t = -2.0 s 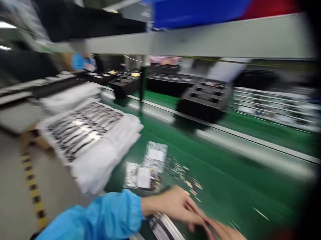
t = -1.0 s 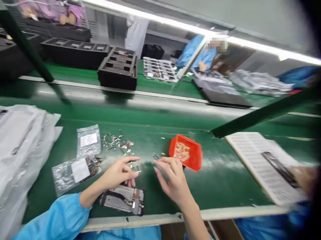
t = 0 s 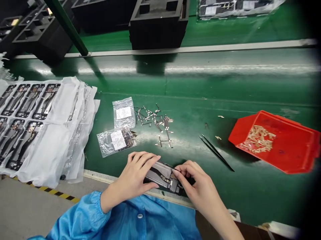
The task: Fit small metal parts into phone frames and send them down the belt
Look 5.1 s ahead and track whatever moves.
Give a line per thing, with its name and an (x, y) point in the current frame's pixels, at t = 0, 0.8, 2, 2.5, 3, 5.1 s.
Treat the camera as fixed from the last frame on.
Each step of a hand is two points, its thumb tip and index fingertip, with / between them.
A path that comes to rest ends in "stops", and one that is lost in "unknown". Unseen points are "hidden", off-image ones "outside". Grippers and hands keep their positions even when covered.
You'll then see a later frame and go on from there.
black phone frame: (163, 178) (166, 180) (167, 181) (168, 173) (167, 174) hidden
left hand: (158, 187)/(160, 157) (162, 189)/(164, 168) (168, 184)/(166, 161) (161, 169)/(160, 166) (154, 169)/(154, 177) (13, 154)/(9, 148)
right hand: (176, 169)/(175, 175) (179, 174)/(179, 167) (186, 175)/(183, 177) (184, 177)/(180, 180) (179, 181)/(175, 177) unknown

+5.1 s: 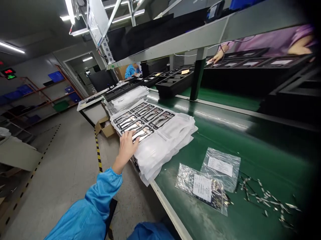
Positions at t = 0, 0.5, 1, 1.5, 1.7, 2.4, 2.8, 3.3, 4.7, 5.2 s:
black phone frame: (140, 135) (140, 133) (172, 165) outside outside outside outside outside outside outside
left hand: (138, 137)/(137, 133) (140, 138)/(135, 132) (168, 156)/(169, 152) outside outside outside outside outside outside outside

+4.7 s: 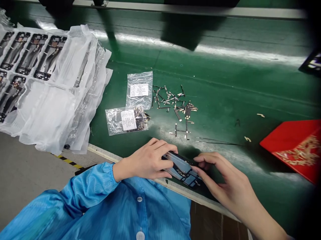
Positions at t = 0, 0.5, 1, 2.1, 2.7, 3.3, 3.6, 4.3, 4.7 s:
black phone frame: (180, 169) (183, 174) (182, 171) (183, 164) (184, 165) (185, 164) (183, 164) stops
left hand: (174, 176)/(166, 167) (173, 171)/(164, 170) (172, 171)/(165, 169) (175, 174)/(170, 161) (175, 173)/(170, 160) (177, 174)/(172, 163) stops
right hand: (197, 168)/(197, 165) (204, 178)/(202, 181) (201, 175)/(202, 183) (200, 163)/(195, 162) (197, 159)/(199, 165) (199, 162)/(199, 160) (197, 162)/(197, 164) stops

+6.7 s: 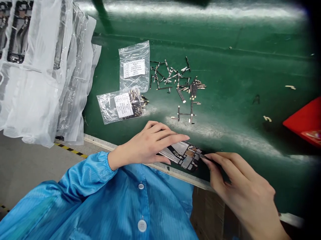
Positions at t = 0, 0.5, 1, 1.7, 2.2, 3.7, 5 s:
black phone frame: (180, 153) (181, 154) (180, 153) (177, 151) (178, 152) (176, 152) (173, 150)
black tweezers: (216, 163) (209, 167) (204, 165) (209, 162) (228, 178) (223, 71) (229, 82)
tiny metal piece: (199, 154) (193, 154) (191, 151) hidden hidden hidden hidden
left hand: (175, 163)/(187, 137) (173, 164)/(182, 140) (175, 164)/(180, 140) (175, 166)/(180, 140) (175, 164)/(182, 139) (180, 171)/(185, 139) (198, 89)/(196, 90)
right hand: (209, 159)/(206, 158) (204, 161)/(203, 161) (200, 161)/(200, 162) (205, 156)/(206, 159) (206, 170)/(212, 167) (206, 85)/(210, 63) (200, 86)/(200, 96)

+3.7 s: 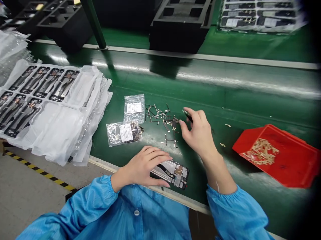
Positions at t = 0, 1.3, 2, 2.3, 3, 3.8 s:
black tweezers: (189, 116) (192, 124) hidden hidden (210, 139) (210, 139)
left hand: (171, 186)/(173, 159) (176, 126)/(176, 125) (157, 110)/(159, 109) (164, 135)/(167, 134) (176, 127)/(172, 133) (174, 124)/(165, 135)
right hand: (182, 123)/(181, 111) (176, 124)/(179, 129) (188, 132)/(187, 124) (184, 133)/(180, 128) (180, 131)/(178, 135) (180, 135)/(175, 134)

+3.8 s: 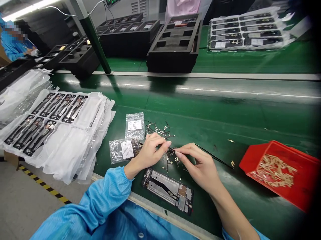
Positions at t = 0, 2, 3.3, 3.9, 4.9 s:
black phone frame: (168, 191) (168, 191) (169, 192) (170, 193) (178, 200)
small black flex strip with metal tips: (171, 149) (186, 174) (180, 185) (178, 186) hidden
left hand: (170, 143)/(164, 153) (187, 189)/(185, 176) (168, 207)/(168, 171) (169, 207)/(168, 171) (174, 211)/(174, 181)
right hand: (177, 153)/(173, 152) (239, 193)/(235, 182) (182, 188)/(182, 191) (182, 187)/(182, 190) (186, 192)/(184, 187)

